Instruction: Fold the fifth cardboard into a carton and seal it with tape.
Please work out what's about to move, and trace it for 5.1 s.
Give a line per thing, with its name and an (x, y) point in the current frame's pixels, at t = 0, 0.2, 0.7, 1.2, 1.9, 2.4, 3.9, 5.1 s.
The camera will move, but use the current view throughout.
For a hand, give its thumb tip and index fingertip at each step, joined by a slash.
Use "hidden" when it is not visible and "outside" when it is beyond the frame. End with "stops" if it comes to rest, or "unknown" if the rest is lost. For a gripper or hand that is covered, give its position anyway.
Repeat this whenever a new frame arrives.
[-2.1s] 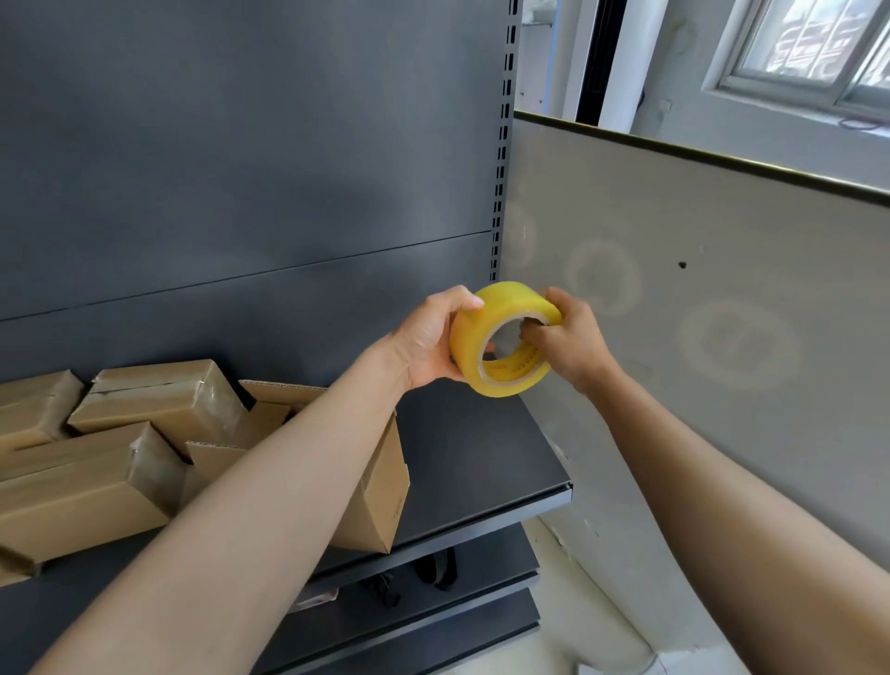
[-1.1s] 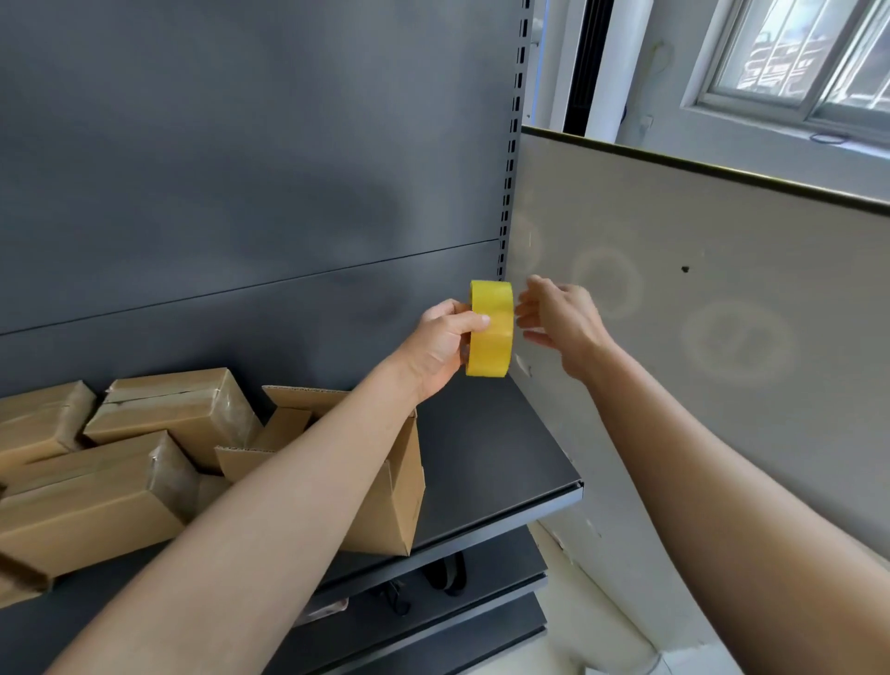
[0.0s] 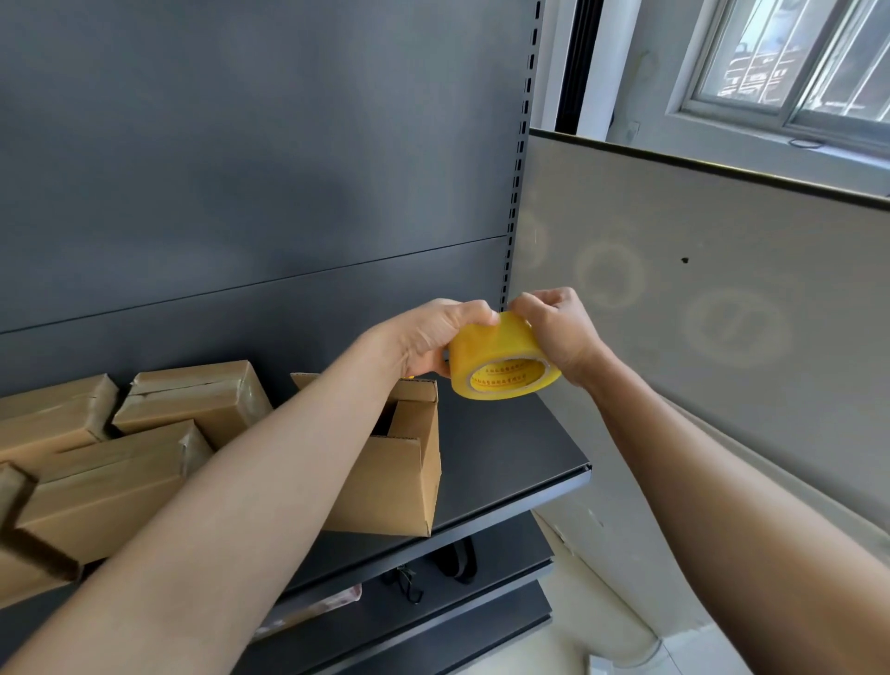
yellow packing tape roll: (503, 356) (509, 356) (527, 342) (524, 358) (559, 332) (546, 347) stops
left hand: (499, 321)/(501, 332) (499, 322)/(502, 329) (494, 315)/(514, 312) (521, 326)/(523, 329) (524, 307)/(533, 318) (530, 327)/(534, 325) (534, 326)/(527, 333) (502, 337)/(503, 343)
right hand: (512, 305)/(525, 323) (517, 303)/(526, 324) (557, 298)/(553, 313) (517, 299)/(524, 334) (588, 296)/(577, 307) (558, 305)/(566, 320) (558, 300)/(557, 324) (568, 311)/(580, 327)

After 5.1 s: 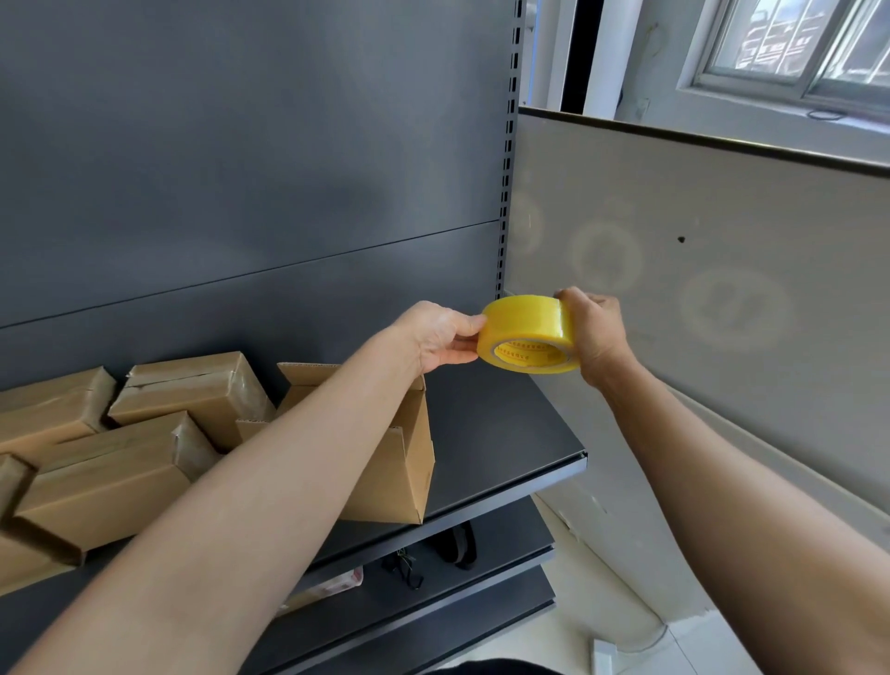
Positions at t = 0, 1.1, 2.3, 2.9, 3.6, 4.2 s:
yellow packing tape roll: (528, 334) (520, 354) (511, 340) (509, 352) (509, 325) (534, 326)
left hand: (487, 324)/(489, 330) (519, 321)/(524, 323) (508, 301)/(513, 305) (507, 315)/(513, 321) (502, 286)/(502, 296) (492, 317)/(506, 318)
right hand: (555, 296)/(567, 312) (526, 291)/(523, 312) (537, 285)/(533, 303) (525, 292)/(522, 305) (547, 276)/(532, 294) (565, 308)/(560, 307)

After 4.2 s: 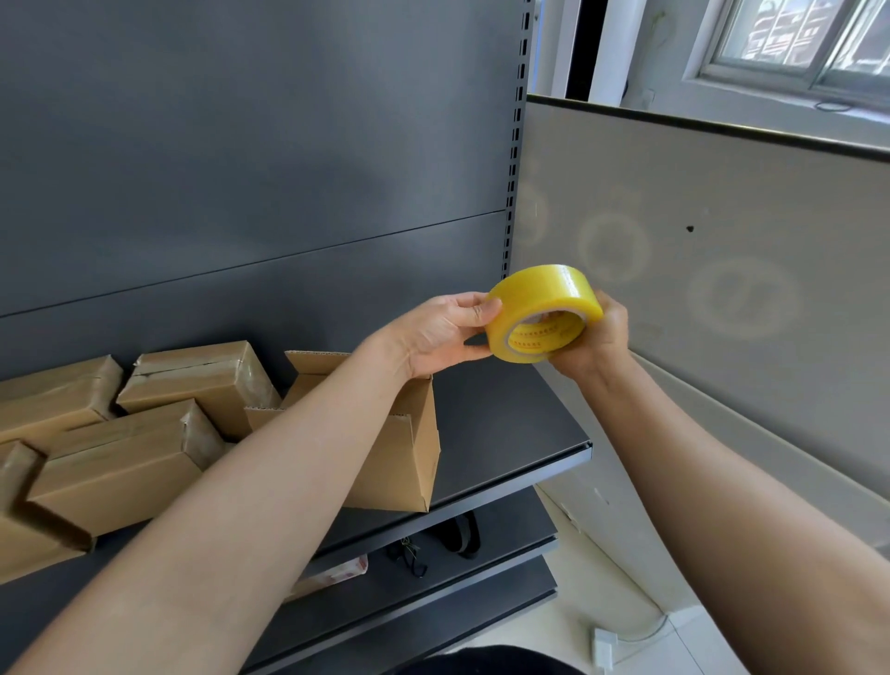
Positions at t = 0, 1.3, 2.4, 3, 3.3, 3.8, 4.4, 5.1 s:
yellow packing tape roll: (542, 315) (530, 328) (523, 329) (524, 334) (521, 340) (519, 331) (523, 341) (523, 343)
left hand: (501, 305)/(515, 307) (502, 304)/(497, 306) (495, 297)/(499, 306) (499, 302)/(506, 306) (486, 324)/(497, 316) (500, 302)/(506, 285) (498, 313)/(503, 308) (490, 310)/(492, 317)
right hand: (573, 297)/(568, 296) (559, 301)/(565, 306) (553, 301)/(549, 303) (555, 307)/(544, 307) (552, 312)/(544, 312) (565, 291)/(538, 319) (506, 346)/(507, 334) (503, 347)/(511, 335)

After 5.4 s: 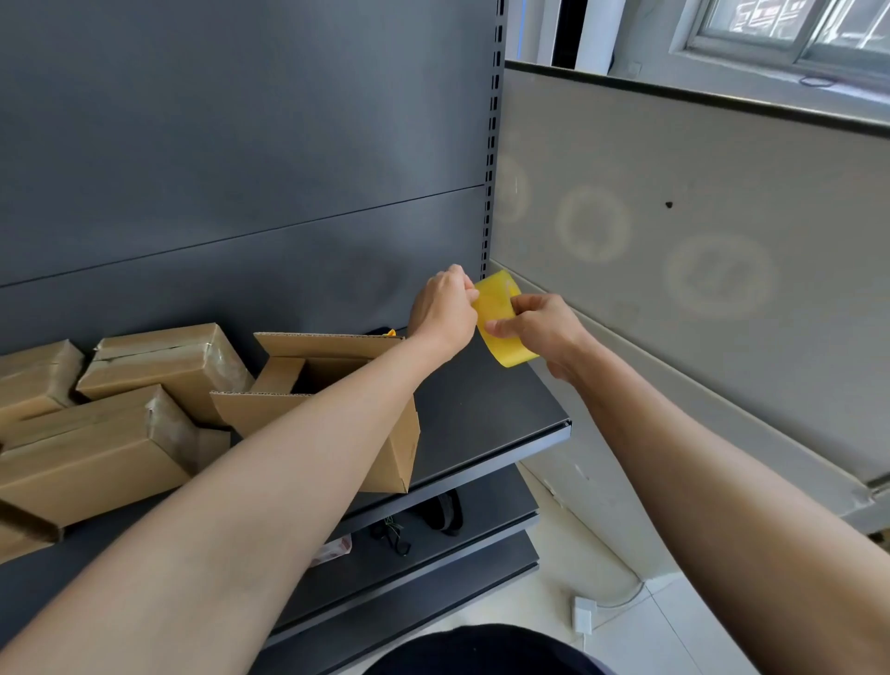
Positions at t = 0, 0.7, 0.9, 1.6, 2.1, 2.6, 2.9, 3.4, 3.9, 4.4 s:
yellow packing tape roll: (505, 320) (498, 326) (496, 322) (504, 333) (445, 310) (368, 319) (366, 331) (342, 349) (345, 357) (351, 359)
brown cardboard carton: (348, 415) (348, 415) (348, 415) (348, 415) (348, 415) (328, 421) (333, 426) stops
left hand: (465, 288)/(467, 292) (462, 293)/(456, 296) (458, 296)/(460, 304) (447, 284)/(454, 293) (341, 335)/(319, 257) (280, 412)/(263, 319) (292, 393)/(282, 351) (299, 383)/(286, 371) (285, 377)/(279, 383) (282, 376)/(288, 378)
right hand: (482, 322)/(493, 311) (478, 323)/(492, 317) (479, 322)/(494, 310) (474, 312)/(466, 302) (409, 269)/(397, 270) (338, 277)/(317, 274) (339, 292)/(322, 288) (302, 293)/(304, 283) (284, 312)/(305, 301) (282, 328)/(301, 314)

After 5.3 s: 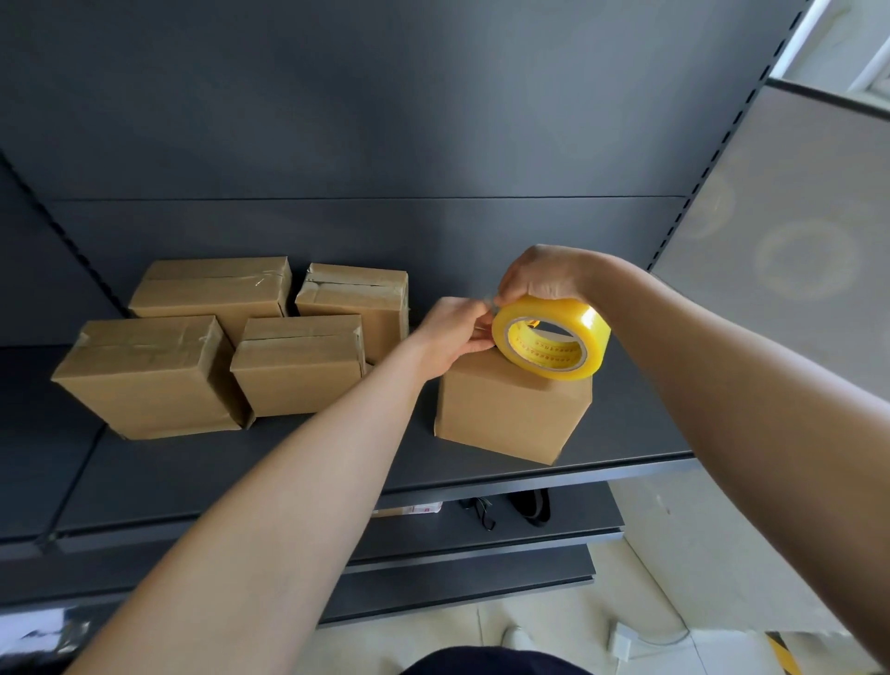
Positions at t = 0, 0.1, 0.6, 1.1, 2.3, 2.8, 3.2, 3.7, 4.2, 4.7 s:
yellow packing tape roll: (551, 335) (548, 335) (565, 335) (543, 334) (526, 335) (530, 332) (536, 331) (542, 325) (571, 331) (640, 335)
brown cardboard carton: (512, 391) (512, 390) (515, 391) (515, 391) (515, 391) (520, 391) (524, 390) (529, 391) (535, 387) (548, 378)
left hand: (491, 306)/(503, 318) (484, 311)/(500, 319) (471, 317)/(490, 330) (418, 301)/(430, 318) (426, 369)/(429, 377) (451, 325)/(459, 316) (471, 319)/(485, 314) (475, 319)/(487, 316) (474, 314)/(492, 314) (483, 311)/(497, 313)
right hand: (489, 304)/(504, 304) (481, 296)/(509, 304) (510, 294)/(566, 306) (479, 296)/(515, 289) (485, 294)/(498, 295) (479, 288)/(501, 289) (489, 284)/(506, 284) (484, 282)/(519, 289) (511, 296)/(555, 296) (568, 309)/(621, 301)

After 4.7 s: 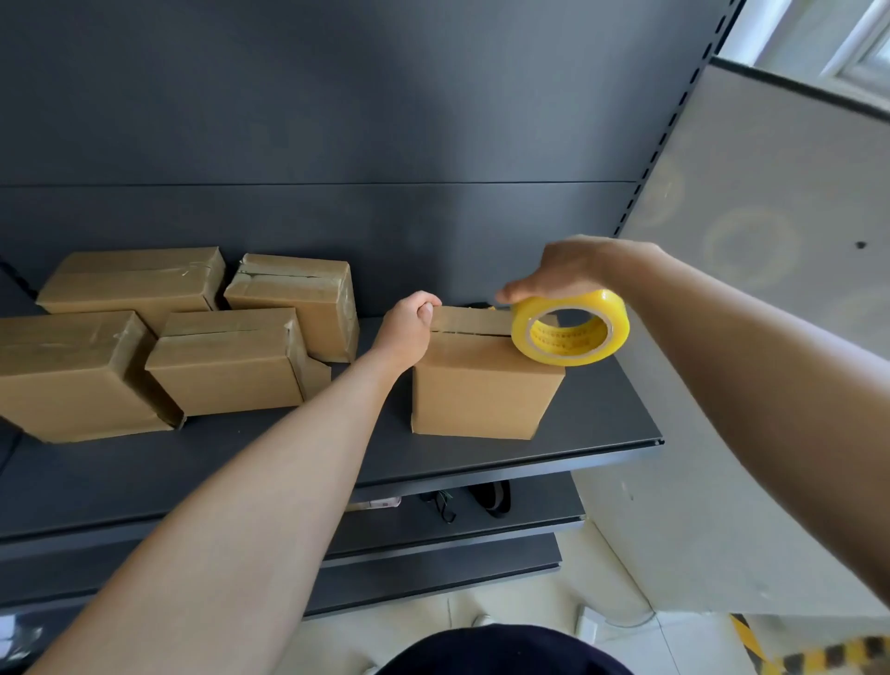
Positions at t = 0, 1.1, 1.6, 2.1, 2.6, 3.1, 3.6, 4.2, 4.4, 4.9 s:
yellow packing tape roll: (570, 327) (626, 314) (633, 309) (660, 308) (655, 325) (632, 349) (613, 367) (576, 388) (566, 391) (551, 400)
brown cardboard carton: (485, 372) (514, 366) (521, 365) (522, 361) (523, 360) (521, 360) (502, 360) (483, 359) (470, 359) (452, 361)
left hand: (421, 303)/(438, 306) (454, 314)/(471, 312) (489, 297)/(476, 311) (486, 294)/(475, 312) (481, 296)/(472, 314) (492, 293)/(473, 312) (539, 287)/(522, 307) (467, 269)/(435, 274) (423, 270)/(396, 279) (405, 271)/(377, 292)
right hand: (495, 300)/(553, 291) (554, 299)/(600, 287) (570, 291)/(611, 290) (592, 312)/(637, 296) (589, 321)/(629, 309) (578, 332)/(616, 338) (569, 337)/(595, 357) (540, 358)/(554, 365) (528, 358)/(543, 365) (509, 363)/(522, 372)

